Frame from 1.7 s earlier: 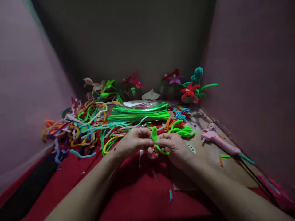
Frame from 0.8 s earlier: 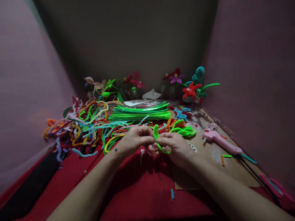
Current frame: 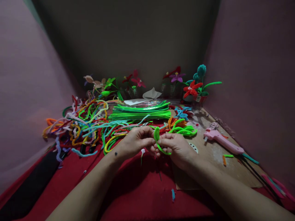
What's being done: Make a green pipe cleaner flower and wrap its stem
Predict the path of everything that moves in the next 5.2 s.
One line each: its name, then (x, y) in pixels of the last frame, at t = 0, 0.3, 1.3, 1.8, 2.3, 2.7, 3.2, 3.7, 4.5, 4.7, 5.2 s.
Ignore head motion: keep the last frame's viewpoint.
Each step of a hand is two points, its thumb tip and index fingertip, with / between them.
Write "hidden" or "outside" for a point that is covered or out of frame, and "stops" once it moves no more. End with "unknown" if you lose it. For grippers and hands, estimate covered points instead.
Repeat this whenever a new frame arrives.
green pipe cleaner leaf: (157, 138) (157, 138) (157, 134) (156, 136) (163, 129) (163, 134) (166, 132) (159, 136) (160, 141) stops
left hand: (160, 142)/(159, 142) (160, 142)/(159, 142) (162, 137)/(158, 141) (158, 136)/(158, 138) (157, 129)/(156, 129) (166, 140)/(163, 147) (168, 150)/(161, 154) (160, 138)/(159, 141) (159, 139)/(161, 139) (159, 139)/(162, 140) (153, 131)/(155, 127)
right hand: (156, 143)/(159, 145) (157, 143)/(160, 145) (157, 144)/(160, 146) (158, 146)/(161, 149) (159, 136)/(156, 133) (161, 133)/(158, 135) (162, 132)/(163, 136) (156, 143)/(158, 147) (159, 146)/(159, 147) stops

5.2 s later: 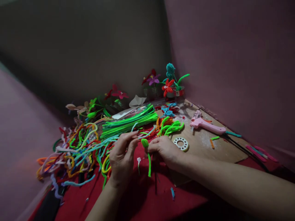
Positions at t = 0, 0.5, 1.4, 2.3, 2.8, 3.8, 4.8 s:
green pipe cleaner leaf: (147, 149) (149, 140) (147, 143) (162, 127) (162, 129) hidden hidden
left hand: (137, 140)/(139, 135) (152, 147)/(146, 156) (150, 147)/(145, 156) (161, 126)/(161, 128) (152, 126)/(150, 131) (138, 151)/(142, 151) (138, 149)/(139, 154)
right hand: (147, 151)/(148, 153) (146, 138)/(144, 134) (148, 134)/(148, 139) (138, 181)/(140, 179) (138, 183)/(143, 181) (148, 141)/(146, 144) (154, 176)/(155, 176)

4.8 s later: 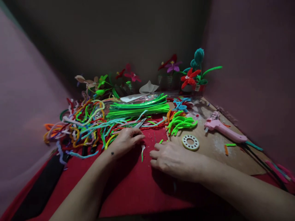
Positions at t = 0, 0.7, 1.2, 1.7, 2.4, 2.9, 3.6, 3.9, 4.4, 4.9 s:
white flower stamen with green stalk: (142, 151) (143, 142) (144, 131) (156, 123) (166, 118) (170, 115) (163, 115) (148, 121) (136, 121) (135, 123)
left hand: (145, 136)/(144, 142) (144, 144)/(139, 149) (149, 132)/(146, 136) (159, 129)/(157, 129) (168, 121)/(168, 124) (173, 120)/(173, 121) (166, 118)/(163, 120) (151, 126)/(148, 126) (138, 124)/(137, 124) (138, 126)/(137, 126)
right hand: (158, 166)/(159, 166) (160, 169)/(164, 170) (160, 169)/(162, 170) (160, 170)/(159, 169) (160, 168)/(156, 166) (161, 172)/(155, 166) (161, 167)/(164, 170) (163, 168)/(167, 173) (148, 150)/(145, 156) (150, 142)/(151, 140)

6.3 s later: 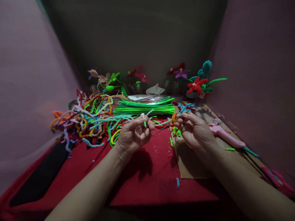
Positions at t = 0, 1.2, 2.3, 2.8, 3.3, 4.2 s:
white flower stamen with green stalk: (144, 118) (152, 122) (151, 122) (151, 121) (151, 122) (148, 121)
thin dark stem wire: (170, 125) (168, 147) (169, 147) (169, 143) (169, 144) (167, 141)
left hand: (145, 119)/(146, 122) (156, 124)/(152, 126) (156, 125)/(155, 127) (156, 125)/(157, 126) (158, 127)/(157, 127) (155, 124)/(155, 126)
right hand: (183, 115)/(186, 114) (162, 136)/(161, 141) (160, 136)/(160, 140) (161, 133)/(158, 138) (160, 135)/(161, 134) (162, 136)/(165, 144)

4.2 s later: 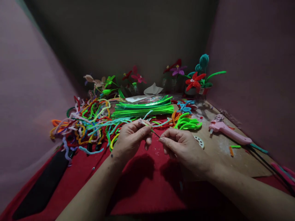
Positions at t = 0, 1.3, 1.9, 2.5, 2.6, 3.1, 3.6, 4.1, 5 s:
white flower stamen with green stalk: (145, 124) (147, 129) (146, 132) (150, 131) (150, 131) (150, 131) (146, 124) stops
thin dark stem wire: (166, 144) (169, 147) (170, 146) (172, 145) (172, 146) (171, 148) (167, 144) stops
left hand: (152, 127)/(152, 129) (155, 135)/(155, 136) (157, 137)/(158, 139) (155, 135)/(159, 139) (156, 137)/(159, 142) (155, 138)/(160, 140) (151, 126)/(155, 129) stops
right hand: (160, 138)/(164, 147) (159, 143)/(164, 148) (160, 142)/(160, 140) (161, 142)/(167, 145) (161, 143)/(167, 146) (161, 143)/(165, 146) (159, 140)/(159, 144) (162, 142)/(164, 151) (158, 138)/(163, 146)

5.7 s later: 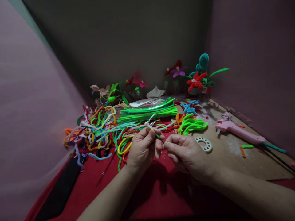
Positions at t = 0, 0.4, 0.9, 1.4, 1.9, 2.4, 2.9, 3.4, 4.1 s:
white flower stamen with green stalk: (151, 128) (151, 127) (150, 125) (160, 111) (161, 112) (162, 114) (160, 115) (157, 118) (155, 119)
thin dark stem wire: (172, 152) (172, 153) (173, 151) (180, 146) (179, 145) (181, 148) (181, 148) (179, 151) (178, 151)
left hand: (156, 129)/(161, 133) (155, 130)/(162, 133) (153, 128)/(159, 128) (161, 135)/(157, 135) (169, 143)/(166, 140) (167, 144)/(170, 141) (160, 139)/(163, 142) (122, 149)/(124, 153) (155, 151)/(153, 153)
right hand: (163, 142)/(163, 151) (163, 141)/(166, 150) (163, 140)/(167, 148) (166, 135)/(164, 134) (166, 133)/(172, 142) (168, 134)/(175, 141) (166, 135)/(175, 146) (164, 144)/(172, 148) (163, 147)/(165, 149)

